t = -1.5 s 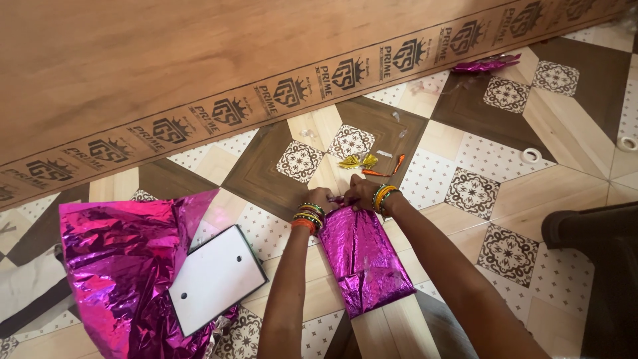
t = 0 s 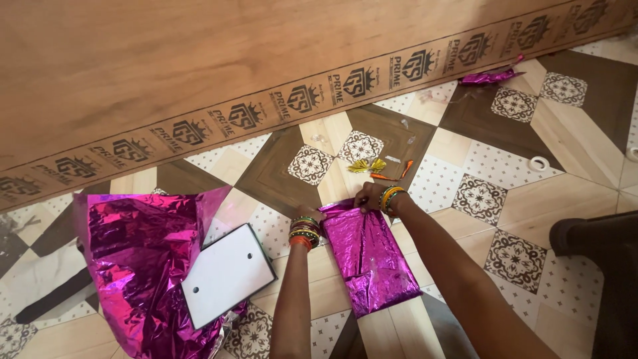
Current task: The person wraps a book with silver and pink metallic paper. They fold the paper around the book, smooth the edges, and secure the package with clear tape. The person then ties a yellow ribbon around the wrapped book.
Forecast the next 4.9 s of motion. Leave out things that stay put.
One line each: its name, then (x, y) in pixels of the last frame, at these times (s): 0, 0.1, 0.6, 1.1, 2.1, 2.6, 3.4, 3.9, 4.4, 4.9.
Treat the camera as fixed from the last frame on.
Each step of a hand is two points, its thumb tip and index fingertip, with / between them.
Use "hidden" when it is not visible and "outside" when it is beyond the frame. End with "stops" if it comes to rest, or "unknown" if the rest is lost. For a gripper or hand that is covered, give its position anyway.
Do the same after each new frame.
right hand: (362, 213)/(355, 207) (363, 213)/(357, 206) (364, 213)/(357, 206) (364, 213)/(360, 206) (364, 212)/(365, 205) (364, 213)/(365, 206) (364, 213)/(368, 205) (364, 212)/(363, 193) (365, 210)/(369, 202) (367, 207)/(369, 204)

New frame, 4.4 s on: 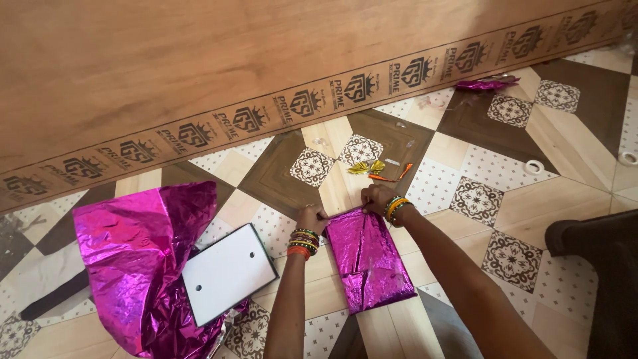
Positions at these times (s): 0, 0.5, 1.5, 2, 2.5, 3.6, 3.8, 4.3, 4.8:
book wrapped in pink metallic paper: (369, 258) (369, 258) (373, 259) (370, 261) (369, 260) (356, 263) (354, 263) (354, 272) (353, 263)
large loose pink metallic sheet: (150, 264) (150, 264) (150, 264) (150, 264) (150, 264) (150, 264) (150, 264) (150, 264) (166, 188)
white notebook with two black dots: (229, 274) (229, 274) (229, 274) (229, 274) (229, 274) (229, 274) (229, 274) (229, 274) (244, 197)
left hand: (329, 221)/(324, 218) (327, 219)/(327, 218) (346, 215)/(337, 221) (349, 214)/(327, 216) (348, 215)/(319, 224) (380, 215)/(323, 213) (379, 218)/(318, 213) stops
right hand: (364, 212)/(368, 204) (366, 208)/(368, 205) (379, 211)/(370, 207) (378, 213)/(371, 210) (376, 219)/(368, 211) (379, 227)/(378, 221) (376, 230)/(375, 226) (276, 287)/(255, 251) (269, 215)/(263, 196)

